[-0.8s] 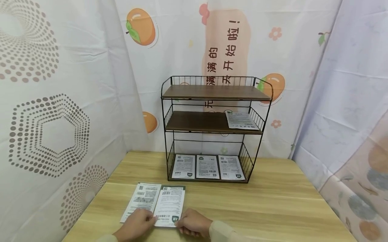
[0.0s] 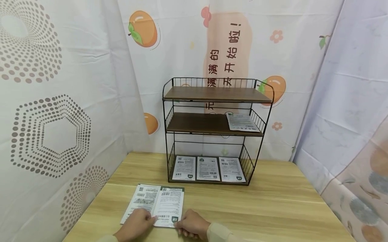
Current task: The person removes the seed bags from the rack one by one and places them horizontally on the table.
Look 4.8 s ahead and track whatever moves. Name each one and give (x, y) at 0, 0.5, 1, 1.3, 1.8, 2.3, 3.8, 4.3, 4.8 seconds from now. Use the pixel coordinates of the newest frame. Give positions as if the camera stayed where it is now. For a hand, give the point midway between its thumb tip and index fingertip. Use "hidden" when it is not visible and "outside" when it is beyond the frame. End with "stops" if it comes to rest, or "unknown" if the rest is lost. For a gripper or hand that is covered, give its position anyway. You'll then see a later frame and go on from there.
left hand: (156, 226) (156, 224) (165, 212) (176, 202) (186, 190) (205, 178) (241, 147) (240, 138) (242, 139)
right hand: (180, 233) (181, 233) (184, 228) (189, 218) (206, 196) (224, 175) (259, 135) (262, 137) (265, 140)

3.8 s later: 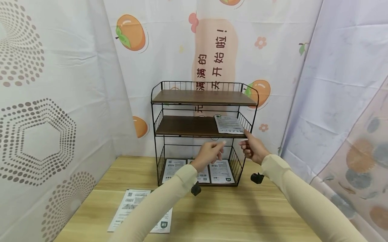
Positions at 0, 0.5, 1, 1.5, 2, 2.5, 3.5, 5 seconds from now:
white seed bag with light green stripe: (230, 124) (230, 127) (231, 128) (233, 129) (235, 132) (233, 134) (233, 142) (227, 158)
left hand: (228, 148) (228, 140) (230, 141) (231, 146) (231, 150) (229, 154) (226, 164) (218, 184)
right hand: (246, 137) (249, 138) (251, 141) (253, 146) (254, 150) (252, 154) (252, 166) (246, 186)

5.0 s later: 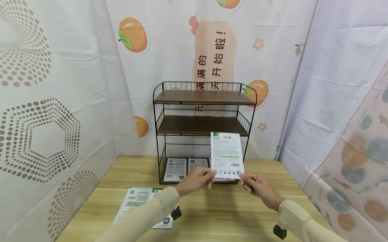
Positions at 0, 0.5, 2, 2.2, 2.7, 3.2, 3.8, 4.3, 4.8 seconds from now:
white seed bag with light green stripe: (227, 155) (224, 161) (215, 176) (214, 178) (210, 181) (207, 185) (203, 190) (200, 194) (197, 199)
left hand: (218, 180) (214, 186) (205, 201) (204, 203) (200, 207) (197, 210) (193, 215) (190, 218) (188, 223)
right hand: (245, 182) (243, 190) (234, 203) (233, 205) (230, 209) (227, 213) (222, 217) (219, 220) (216, 225)

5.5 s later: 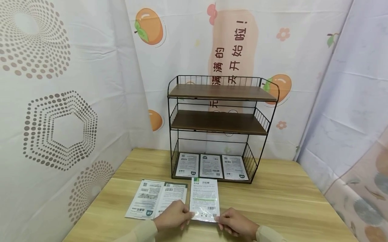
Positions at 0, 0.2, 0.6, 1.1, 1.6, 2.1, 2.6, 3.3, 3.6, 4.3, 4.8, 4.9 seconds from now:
left hand: (194, 222) (193, 223) (191, 223) (189, 224) (190, 225) (189, 226) (189, 220) (188, 184) (188, 178) (185, 176) stops
right hand: (223, 228) (222, 229) (219, 229) (216, 230) (217, 231) (215, 232) (216, 231) (213, 203) (206, 190) (199, 178) stops

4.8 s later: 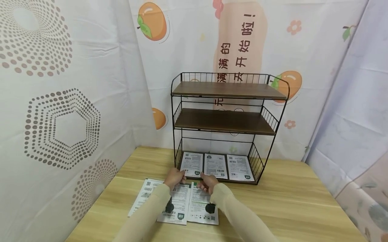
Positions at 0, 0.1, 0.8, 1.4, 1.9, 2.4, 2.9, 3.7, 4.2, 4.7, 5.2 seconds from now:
white seed bag with green shield logo: (192, 165) (192, 165) (192, 165) (195, 166) (194, 167) (195, 167) (197, 168) (197, 170) (199, 171) (200, 173) (201, 175)
left hand: (188, 176) (188, 177) (188, 178) (188, 178) (189, 178) (190, 178) (192, 181) (193, 184) (194, 186) (195, 189) (196, 191)
right hand: (204, 177) (204, 177) (201, 177) (204, 176) (204, 178) (207, 179) (209, 181) (211, 184) (212, 187) (215, 189) (217, 191)

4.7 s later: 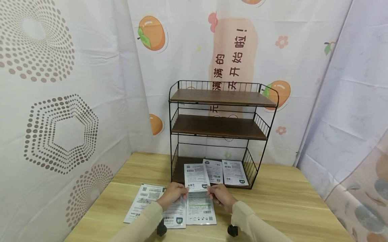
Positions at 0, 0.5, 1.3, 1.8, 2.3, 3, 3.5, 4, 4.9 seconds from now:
white seed bag with green shield logo: (196, 177) (198, 179) (201, 182) (204, 184) (208, 186) (213, 192) (217, 195) (221, 199) (227, 206)
left hand: (191, 193) (193, 195) (196, 199) (199, 202) (203, 206) (208, 212) (212, 216) (215, 221) (221, 228)
right hand: (211, 192) (212, 195) (217, 198) (219, 202) (225, 206) (231, 213) (235, 217) (239, 222) (246, 232)

